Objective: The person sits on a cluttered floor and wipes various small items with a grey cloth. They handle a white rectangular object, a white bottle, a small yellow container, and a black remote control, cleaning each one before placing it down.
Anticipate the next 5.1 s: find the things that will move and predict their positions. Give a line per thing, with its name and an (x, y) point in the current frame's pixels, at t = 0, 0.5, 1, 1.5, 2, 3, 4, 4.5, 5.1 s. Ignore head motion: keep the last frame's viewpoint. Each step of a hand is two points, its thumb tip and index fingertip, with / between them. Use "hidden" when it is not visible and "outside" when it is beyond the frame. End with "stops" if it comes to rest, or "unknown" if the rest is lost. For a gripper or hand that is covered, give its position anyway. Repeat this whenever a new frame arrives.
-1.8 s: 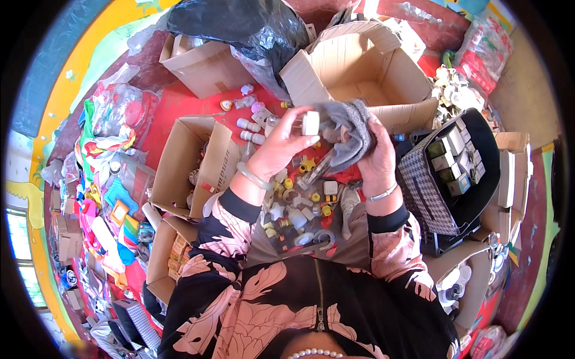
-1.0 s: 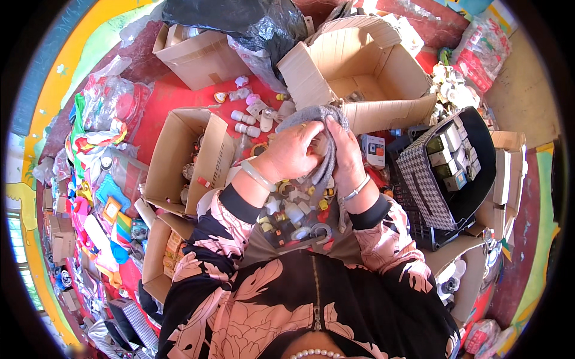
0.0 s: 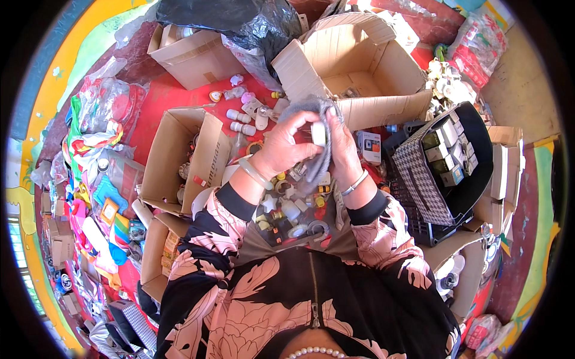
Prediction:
grey cloth: (316, 135) (330, 122) (323, 130) (315, 117) (322, 116) (330, 122) (338, 126) (335, 120) (317, 132)
small round white and yellow plug-in device: (318, 134) (306, 115) (311, 128) (317, 134) (323, 141) (314, 136) (309, 121) (316, 128) (298, 113)
left hand: (323, 152)/(323, 121) (298, 112)/(303, 106) (305, 125)/(314, 117) (288, 106)/(309, 115) (306, 119)/(325, 137) (307, 122)/(319, 130) (317, 137)/(314, 106) (325, 144)/(319, 113) (305, 126)/(295, 101)
right hand: (331, 112)/(314, 110) (338, 107)/(329, 98) (327, 114)/(323, 107) (319, 123)/(312, 108) (346, 104)/(329, 109) (327, 114)/(331, 108) (341, 115)/(340, 105) (328, 117)/(330, 109) (314, 132)/(318, 124)

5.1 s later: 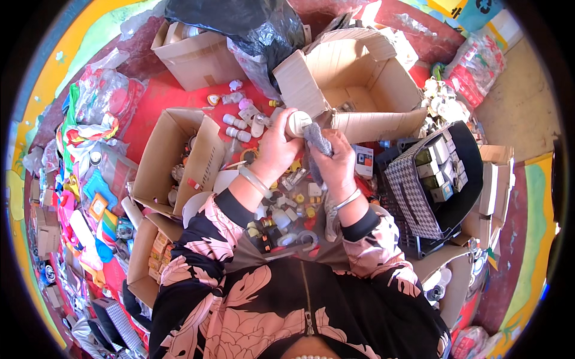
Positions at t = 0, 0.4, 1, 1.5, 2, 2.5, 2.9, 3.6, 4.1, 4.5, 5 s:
grey cloth: (316, 144) (337, 152) (342, 148) (335, 146) (324, 157) (320, 154) (318, 154) (310, 150) (298, 156) (294, 153) (291, 152)
small round white and yellow plug-in device: (298, 124) (302, 123) (319, 151) (311, 137) (302, 136) hidden hidden (293, 141) (284, 124) (285, 119) (278, 118)
left hand: (304, 136)/(297, 112) (311, 141)/(304, 109) (323, 168)/(324, 137) (308, 145)/(317, 118) (294, 120)/(311, 132) (303, 129)/(311, 143) (295, 124)/(310, 130) (287, 118)/(303, 137) (264, 111)/(290, 116) (268, 111)/(293, 117) (257, 106)/(286, 111)
right hand: (314, 143)/(318, 135) (341, 135)/(342, 124) (340, 131)/(344, 124) (341, 134)/(341, 120) (320, 146)/(322, 136) (321, 152)/(316, 142) (324, 150)/(314, 140) (315, 148)/(307, 135) (297, 149)/(297, 136) (299, 150)/(298, 133) (300, 149)/(293, 133)

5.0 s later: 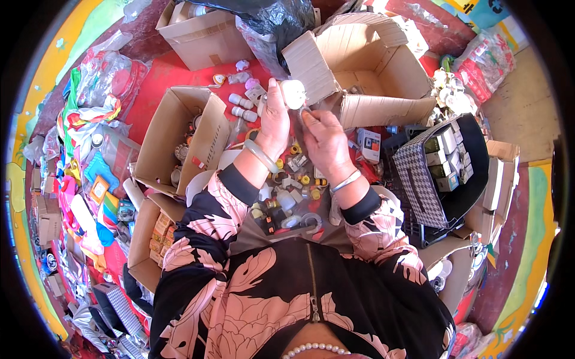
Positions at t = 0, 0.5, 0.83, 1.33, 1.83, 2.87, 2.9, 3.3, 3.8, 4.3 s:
grey cloth: (303, 130) (323, 123) (324, 136) (325, 134) (331, 138) (352, 138) (351, 134) (328, 132) (331, 129) (326, 134)
small round white and yellow plug-in device: (291, 94) (302, 112) (307, 135) (313, 138) (311, 104) (310, 105) (306, 97) (315, 101) (313, 95) (315, 95)
left hand: (270, 82)/(299, 88) (293, 89)/(310, 96) (310, 112)/(319, 124) (311, 113)/(322, 125) (297, 90)/(317, 92) (305, 104)/(315, 91) (301, 98)/(312, 85) (311, 99)/(316, 87) (303, 94)/(312, 80) (319, 111)/(314, 85)
right hand: (312, 127)/(306, 111) (330, 118)/(327, 96) (324, 133)/(316, 118) (321, 116)/(320, 109) (339, 109)/(337, 101) (355, 120)/(354, 110) (358, 116)/(358, 106) (331, 115)/(331, 104) (334, 117)/(334, 104) (331, 121)/(331, 109)

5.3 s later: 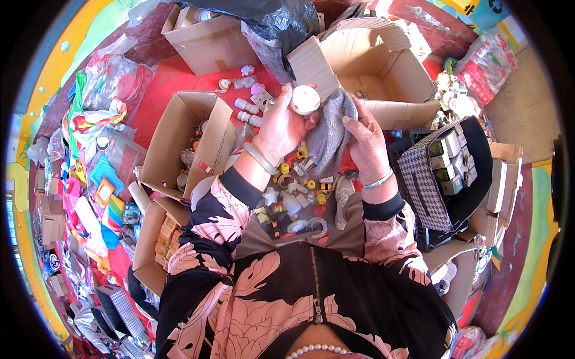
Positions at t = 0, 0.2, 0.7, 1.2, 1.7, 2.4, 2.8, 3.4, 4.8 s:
grey cloth: (331, 130) (338, 128) (335, 146) (337, 149) (342, 133) (345, 144) (314, 219) (302, 243) (322, 222)
small round white and yellow plug-in device: (305, 100) (302, 106) (322, 135) (326, 138) (315, 109) (318, 136) (304, 174) (284, 230) (203, 255)
left hand: (286, 85)/(315, 87) (287, 88)/(316, 96) (314, 111)/(329, 131) (323, 114)/(336, 132) (302, 99)/(320, 98) (320, 156)/(313, 123) (309, 223)/(302, 190) (290, 240)/(280, 216) (190, 256)/(204, 248)
right hand: (347, 117)/(345, 95) (346, 118)/(350, 96) (340, 129)/(333, 115) (348, 123)/(342, 111) (364, 113)/(361, 100) (353, 119)/(344, 106) (306, 188)/(301, 181) (300, 209)/(294, 196) (325, 182)/(319, 188)

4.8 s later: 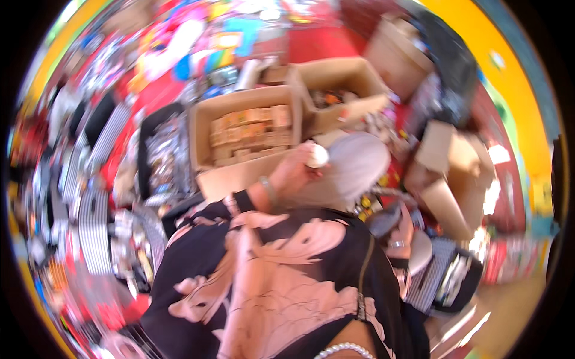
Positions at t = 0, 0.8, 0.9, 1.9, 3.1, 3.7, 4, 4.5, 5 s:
grey cloth: (384, 222) (388, 235) (391, 235) hidden hidden (352, 195) (351, 194) (389, 200) (409, 213)
small round white and yellow plug-in device: (316, 156) (395, 206) (403, 207) (391, 175) (412, 235) hidden hidden hidden hidden
clear plastic sleeve: (384, 188) (384, 188) (384, 188) (384, 188) (384, 188) (384, 188) (384, 188) (410, 175) (431, 174)
left hand: (308, 145)/(321, 152) (393, 195)/(395, 200) (396, 191)/(398, 198) (390, 181)/(392, 173) (386, 206)/(385, 205) (381, 208)/(379, 205) (380, 207)/(379, 205) (396, 174)/(393, 172) (410, 164)/(413, 165)
right hand: (403, 201)/(396, 201) (400, 216)/(397, 212) (408, 217)/(405, 214) (389, 203)/(400, 192) (409, 233)/(413, 242) (367, 187)/(362, 188) (366, 187)/(361, 187) (393, 189)/(389, 182) (410, 194)/(406, 193)

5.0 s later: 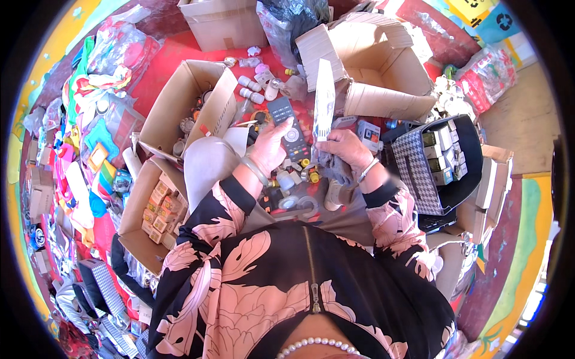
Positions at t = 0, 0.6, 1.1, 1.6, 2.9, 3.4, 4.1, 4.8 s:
grey cloth: (332, 166) (329, 174) (325, 169) (339, 159) (335, 187) (327, 167) (299, 125) (270, 155)
black remote control: (287, 128) (279, 130) (277, 131) (276, 130) (268, 136) (271, 139) (278, 142) hidden
clear plastic sleeve: (323, 103) (300, 115) (293, 116) (337, 108) (320, 152) (335, 144) (292, 91) hidden
left hand: (289, 120)/(295, 116) (291, 130)/(290, 118) (292, 132)/(293, 120) (260, 110)/(283, 108) (253, 113)/(267, 120) (258, 120)/(272, 124) (263, 120)/(283, 131) (271, 130)/(288, 118)
right hand: (317, 145)/(315, 145) (307, 157)/(314, 160) (306, 150)/(306, 150) (335, 130)/(330, 132) (323, 163)/(322, 165) (333, 145)/(330, 146) (290, 102)/(294, 105) (278, 155)/(270, 136)

